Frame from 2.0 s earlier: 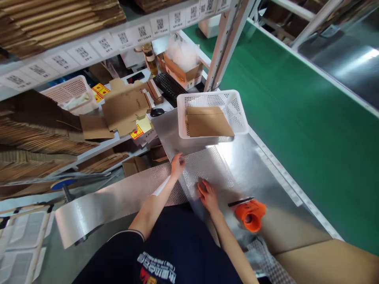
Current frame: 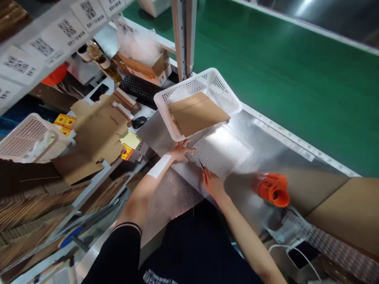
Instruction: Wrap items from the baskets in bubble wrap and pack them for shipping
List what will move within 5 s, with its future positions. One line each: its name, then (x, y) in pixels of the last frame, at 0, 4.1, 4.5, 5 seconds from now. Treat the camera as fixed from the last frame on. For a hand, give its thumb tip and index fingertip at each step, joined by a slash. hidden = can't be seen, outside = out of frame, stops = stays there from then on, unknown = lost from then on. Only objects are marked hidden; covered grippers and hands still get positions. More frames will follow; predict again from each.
clear bubble wrap sheet: (218, 154) (232, 170) (233, 172) (237, 174)
black utility knife: (203, 167) (252, 179) (263, 202) (264, 211)
left hand: (186, 161)/(196, 151) (201, 124)/(196, 112) unknown
right hand: (204, 174)/(203, 168) (241, 184)/(239, 178) (250, 197)/(246, 191) (251, 204)/(248, 197)

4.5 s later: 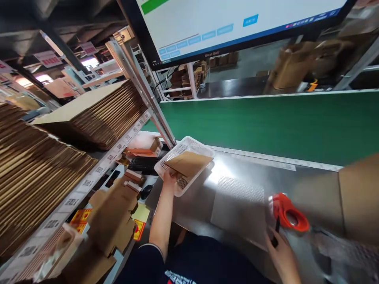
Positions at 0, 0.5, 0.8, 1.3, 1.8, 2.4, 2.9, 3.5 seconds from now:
clear bubble wrap sheet: (238, 208) (242, 209) (243, 207) (241, 207) (237, 205) (236, 204) (241, 205) (248, 206)
black utility knife: (277, 230) (280, 240) (257, 211) (251, 181) (243, 177) (240, 175) (245, 184) (251, 195)
small slim tan box: hidden hidden (207, 193) (237, 186) (233, 184) (230, 182) (242, 181) (237, 183)
right hand: (264, 230)/(261, 226) (267, 238)/(264, 232) (241, 222)/(245, 206) (249, 195)/(249, 187) (239, 188)/(241, 183) (238, 187)/(239, 181) unknown

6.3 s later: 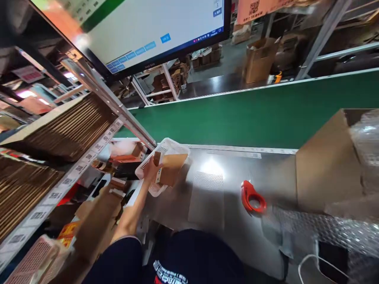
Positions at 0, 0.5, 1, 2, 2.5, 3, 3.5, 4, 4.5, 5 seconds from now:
clear bubble wrap sheet: (207, 199) (205, 196) (205, 197) (202, 214) (197, 210) (199, 238) (199, 222) (204, 220) stops
black utility knife: hidden (217, 179) (211, 173) (209, 223) (213, 225) outside (237, 223) hidden hidden hidden
small slim tan box: (158, 167) (193, 217) (195, 205) (199, 183) (201, 179) (202, 190) (202, 190) (200, 191) stops
left hand: (162, 165)/(154, 158) (197, 224)/(199, 208) unknown

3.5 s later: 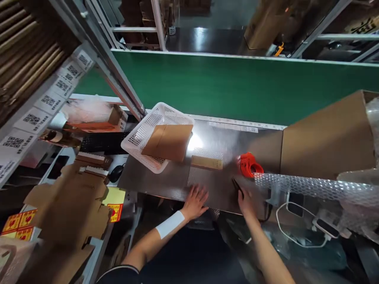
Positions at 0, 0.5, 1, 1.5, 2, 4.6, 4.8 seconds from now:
clear bubble wrap sheet: (205, 192) (210, 189) (211, 187) (210, 186) (214, 172) (207, 185) (207, 185)
small slim tan box: (207, 163) (204, 164) (202, 164) (202, 166) (215, 158) (206, 166) (205, 170)
left hand: (208, 208)/(209, 192) (211, 193)/(209, 179) (211, 193)/(209, 179) (209, 193)/(208, 180) (207, 159)/(209, 156) unknown
right hand: (241, 192)/(238, 191) (207, 167)/(204, 159) stops

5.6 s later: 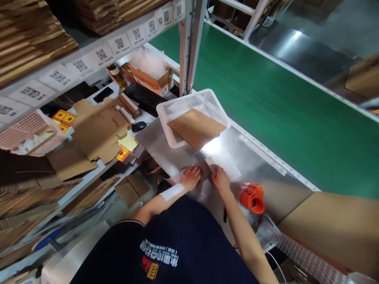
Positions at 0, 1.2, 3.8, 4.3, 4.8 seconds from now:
clear bubble wrap sheet: (212, 172) (212, 172) (204, 175) stops
left hand: (197, 179)/(203, 174) (198, 180)/(204, 173) (208, 165)/(207, 166) unknown
right hand: (214, 174)/(214, 166) (236, 169)/(232, 169) (211, 174)/(215, 168) (209, 181)/(207, 170) (211, 174)/(209, 167)

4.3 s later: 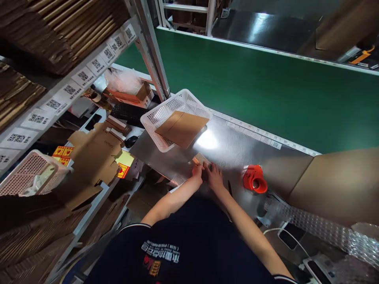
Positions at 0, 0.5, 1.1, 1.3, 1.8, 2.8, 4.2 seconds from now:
clear bubble wrap sheet: (202, 170) (201, 171) (196, 174) (196, 174) (200, 172) (189, 182) (215, 161)
small slim tan box: (204, 163) (205, 160) (209, 162) (206, 163) (209, 156) (199, 168) (213, 156)
right hand: (208, 174)/(204, 164) (208, 167)/(205, 160) (202, 171)/(201, 165) (202, 168)/(206, 163) (208, 161)/(212, 153) (199, 174)/(204, 163) (250, 177)/(247, 178)

